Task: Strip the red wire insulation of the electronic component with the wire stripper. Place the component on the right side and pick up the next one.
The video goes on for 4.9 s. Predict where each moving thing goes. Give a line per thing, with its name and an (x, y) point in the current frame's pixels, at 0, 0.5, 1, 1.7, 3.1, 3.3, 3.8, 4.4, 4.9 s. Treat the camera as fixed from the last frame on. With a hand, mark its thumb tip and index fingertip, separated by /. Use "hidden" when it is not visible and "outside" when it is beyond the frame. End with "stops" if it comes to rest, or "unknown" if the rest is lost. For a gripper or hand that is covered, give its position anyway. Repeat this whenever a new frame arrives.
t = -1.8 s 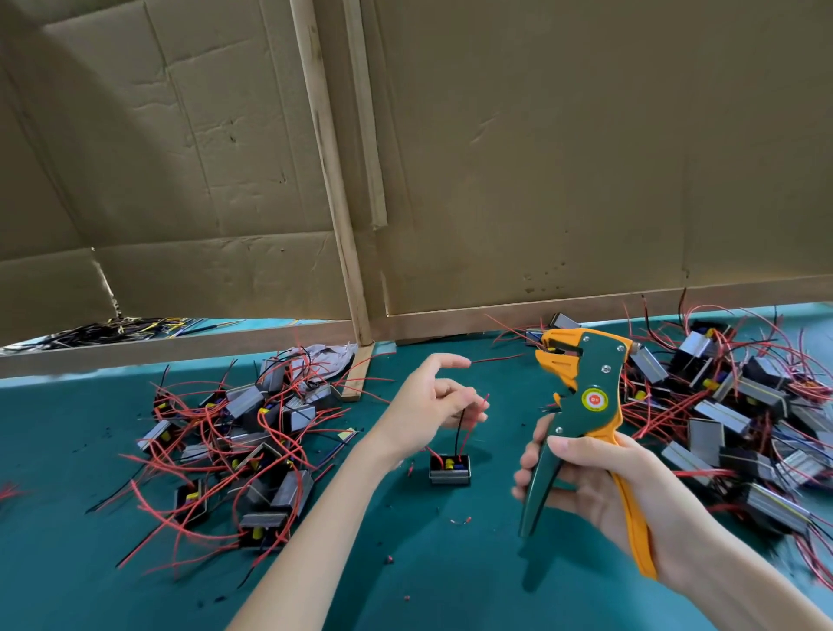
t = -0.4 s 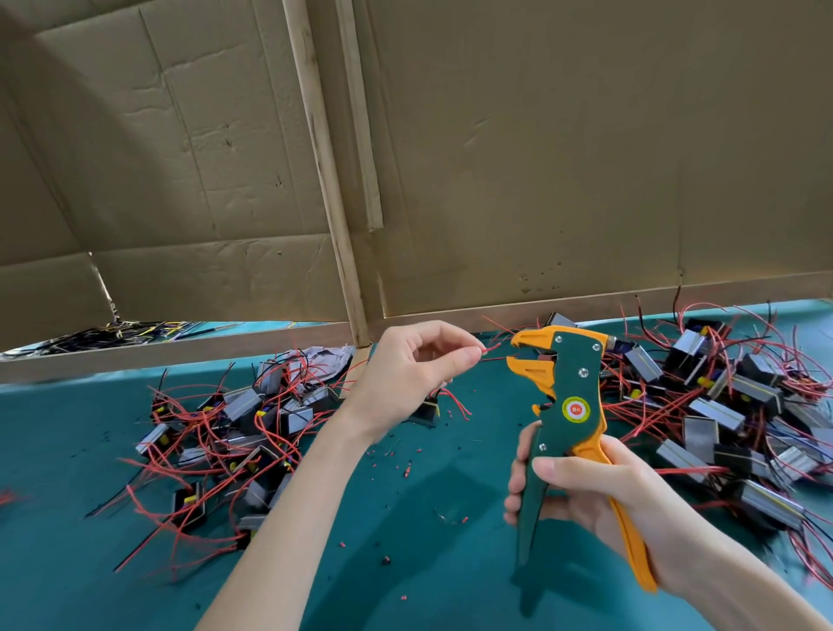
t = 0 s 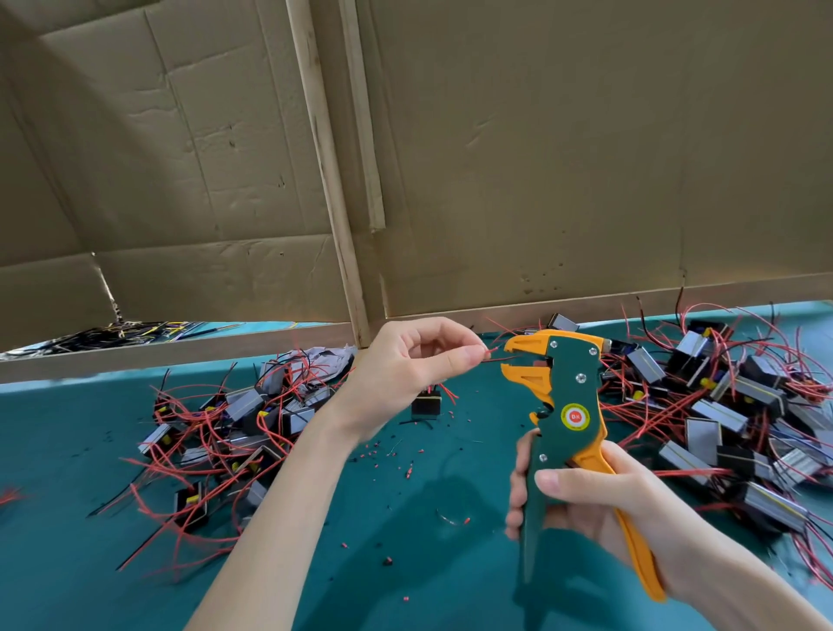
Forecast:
green and orange wire stripper: (573, 418) (568, 430) (564, 442) (566, 420) (576, 419) (578, 417) (588, 414) (582, 418) (580, 418)
black and silver component with red wires: (426, 405) (411, 418) (400, 422) (412, 427) (674, 406) stops
black and silver component with red wires: hidden hidden hidden hidden hidden hidden (438, 446) (440, 446) (444, 426)
left hand: (483, 354)/(486, 358) (490, 373)/(487, 382) (477, 387)/(480, 391) (461, 379)/(461, 384) (336, 403)/(331, 378) (343, 385)/(357, 383) (401, 435)/(429, 435) (447, 385)/(438, 392) (455, 405)/(443, 425)
right hand: (535, 494)/(513, 474) (525, 509)/(512, 489) (516, 515)/(516, 501) (520, 507)/(500, 474) (541, 470)/(522, 455) (539, 469)/(520, 455) (548, 457)/(533, 447) (546, 464)/(527, 452) (541, 463)/(523, 452)

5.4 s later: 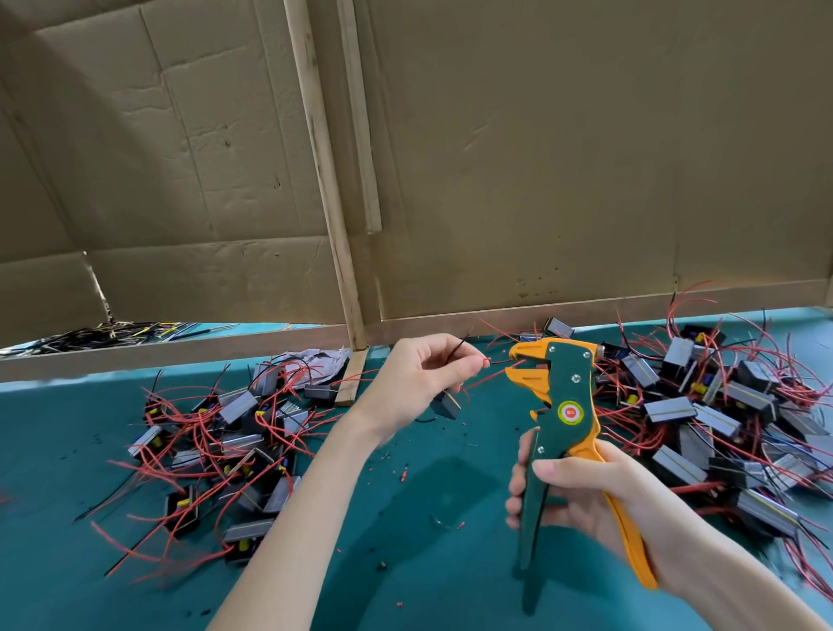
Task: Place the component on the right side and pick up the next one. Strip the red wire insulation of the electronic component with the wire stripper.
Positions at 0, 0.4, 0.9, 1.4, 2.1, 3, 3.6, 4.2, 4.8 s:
green and orange wire stripper: (569, 415) (569, 423) (570, 436) (582, 414) (567, 428) (553, 430) (581, 439) (570, 422) (568, 423)
black and silver component with red wires: (445, 405) (433, 407) (422, 415) (431, 388) (421, 401) (397, 399) (682, 351) (668, 357) (668, 357)
left hand: (482, 360)/(486, 366) (484, 369)/(486, 379) (486, 377)/(479, 391) (469, 358)/(489, 363) (484, 375)/(489, 377) (448, 375)/(455, 380) (669, 342)/(680, 311) (339, 402)/(330, 374) (324, 407)/(341, 382)
right hand: (531, 482)/(512, 463) (534, 505)/(514, 481) (515, 510)/(526, 506) (526, 477)/(514, 466) (526, 511)/(512, 493) (519, 522)/(494, 486) (531, 503)/(505, 468) (535, 479)/(515, 461) (533, 480)/(512, 464)

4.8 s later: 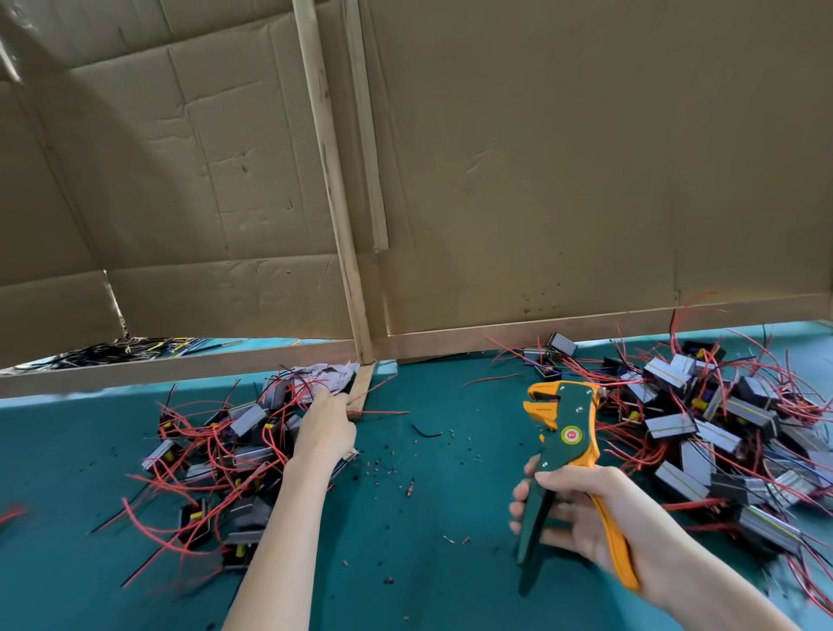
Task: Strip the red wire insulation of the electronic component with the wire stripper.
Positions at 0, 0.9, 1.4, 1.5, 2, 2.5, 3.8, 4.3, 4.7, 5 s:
green and orange wire stripper: (570, 438) (584, 432) (594, 428) (598, 426) (583, 427) (581, 426) (580, 428) (576, 433) (576, 434) (581, 438)
black and silver component with red wires: hidden (442, 466) (443, 463) (449, 463) (452, 429) (447, 417) (442, 424) (427, 422) (432, 428) (425, 427)
left hand: (332, 421)/(349, 397) (403, 459)/(429, 455) (482, 448)/(486, 434) (490, 446)/(491, 439) (484, 385)/(483, 380) (499, 360)/(501, 365) (474, 356)/(498, 369) (495, 376)/(503, 380) (495, 381)/(505, 383) (494, 384)/(503, 389)
right hand: (536, 495)/(516, 479) (546, 477)/(526, 464) (555, 470)/(534, 457) (559, 467)/(538, 453) (540, 492)/(523, 461) (541, 492)/(519, 471) (534, 496)/(518, 472) (533, 504)/(515, 479) (535, 504)/(518, 482) (527, 512)/(530, 499)

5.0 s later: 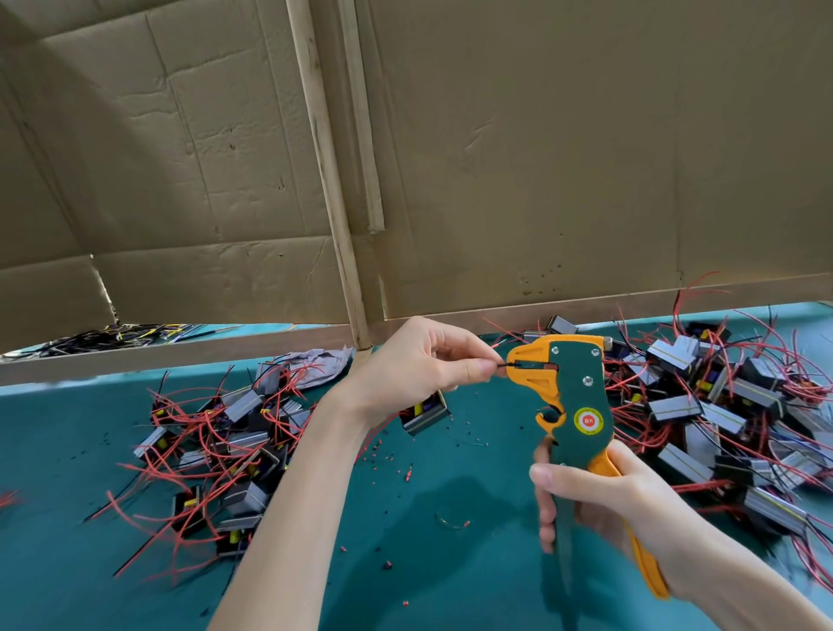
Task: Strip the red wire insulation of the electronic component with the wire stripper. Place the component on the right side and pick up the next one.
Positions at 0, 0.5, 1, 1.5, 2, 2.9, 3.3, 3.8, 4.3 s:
green and orange wire stripper: (586, 422) (573, 415) (568, 429) (569, 429) (559, 432) (577, 422) (577, 422) (579, 412) (590, 412)
black and silver component with red wires: (423, 411) (415, 416) (505, 381) (596, 345) (596, 345) (596, 345) (596, 345) (596, 345) hidden
black and silver component with red wires: hidden hidden hidden hidden hidden (451, 437) (456, 421) (463, 398) (461, 405)
left hand: (495, 366)/(505, 372) (467, 368)/(475, 376) (610, 294)/(625, 283) (349, 377)/(350, 362) (282, 377)/(269, 370) (428, 422)/(453, 411) (479, 412)/(473, 410) (472, 363)/(481, 353) (493, 355)/(515, 347)
right hand: (531, 498)/(533, 484) (521, 491)/(509, 465) (530, 497)/(515, 472) (533, 481)/(517, 472) (528, 487)/(511, 480) (542, 467)/(524, 462) (544, 469)/(523, 462) (538, 463)/(520, 454) (549, 474)/(522, 456)

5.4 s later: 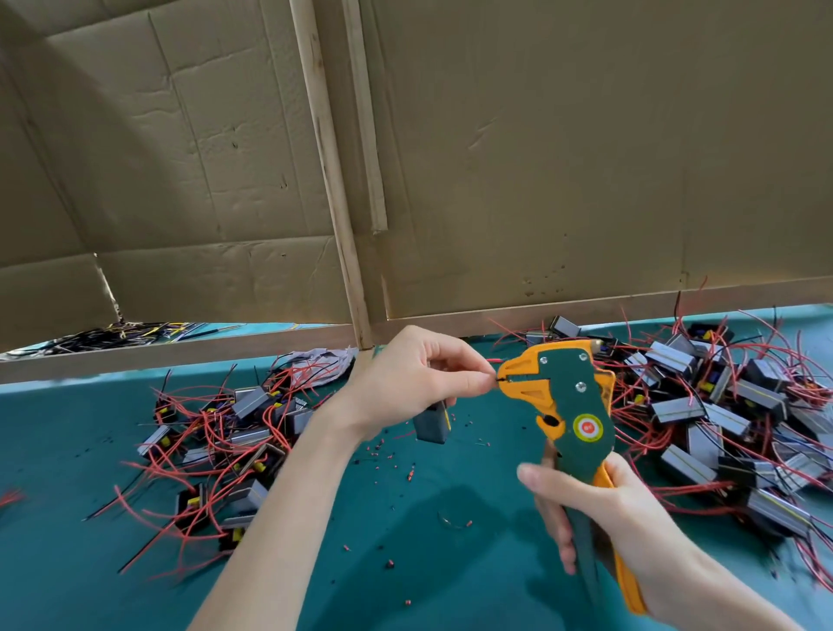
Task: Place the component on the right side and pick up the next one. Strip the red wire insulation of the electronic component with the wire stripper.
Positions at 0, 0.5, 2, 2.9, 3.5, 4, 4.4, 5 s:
green and orange wire stripper: (584, 428) (583, 414) (572, 422) (588, 414) (583, 417) (595, 412) stops
black and silver component with red wires: (432, 422) (439, 402) (419, 416) hidden hidden hidden hidden hidden
black and silver component with red wires: (251, 402) (251, 402) (251, 402) (251, 402) (300, 370) (340, 345) (280, 289) (339, 273)
left hand: (490, 383)/(492, 388) (467, 342)/(489, 332) (467, 367)/(469, 375) (519, 352)/(529, 326) (300, 406)/(301, 389) (347, 326)/(332, 316) (273, 276)/(257, 270) (331, 263)/(315, 263)
right hand: (522, 482)/(553, 502) (543, 487)/(513, 460) (530, 507)/(508, 477) (544, 461)/(527, 450) (544, 467)/(527, 455) (558, 451)/(532, 441) (557, 449)/(533, 440) (561, 443)/(539, 437)

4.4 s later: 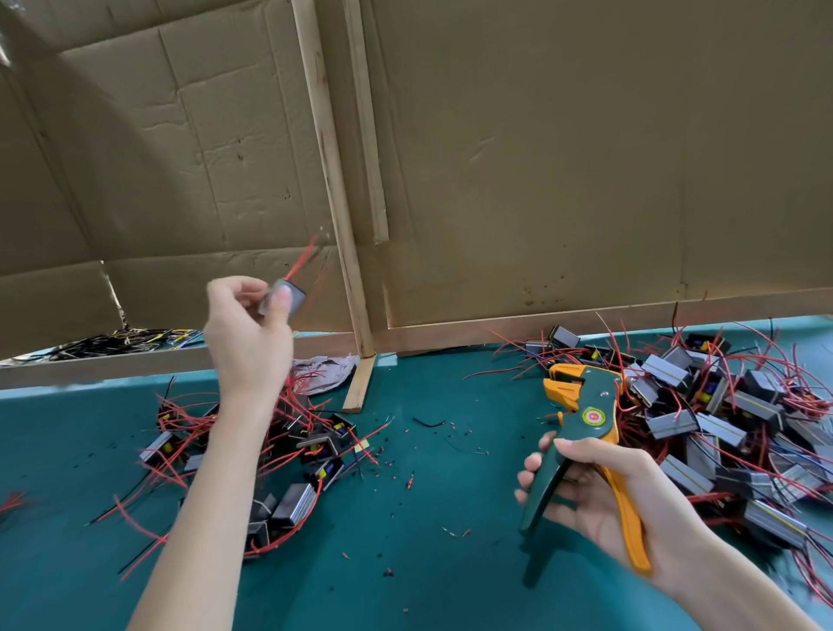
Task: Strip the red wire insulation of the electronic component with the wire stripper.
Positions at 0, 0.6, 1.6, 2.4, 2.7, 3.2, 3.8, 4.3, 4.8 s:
green and orange wire stripper: (592, 422) (597, 420) (600, 417) (604, 416) (591, 418) (579, 423) (577, 431) (584, 433) (592, 416)
black and silver component with red wires: (284, 299) (341, 285) (421, 352) (439, 410) (445, 430) (429, 406) (437, 421) stops
left hand: (277, 286)/(261, 281) (334, 275)/(318, 274) (418, 333)/(428, 329) (471, 434)/(472, 431) (459, 388)/(463, 385) (487, 354)/(486, 360) (503, 374)/(500, 384) (496, 382)/(495, 388) (475, 361)/(498, 364)
right hand: (555, 459)/(532, 450) (559, 453)/(537, 447) (558, 456)/(536, 442) (562, 447)/(542, 440) (555, 459)/(531, 451) (542, 495)/(514, 474) (542, 502)/(520, 485) (522, 501)/(544, 515) (546, 479)/(527, 461)

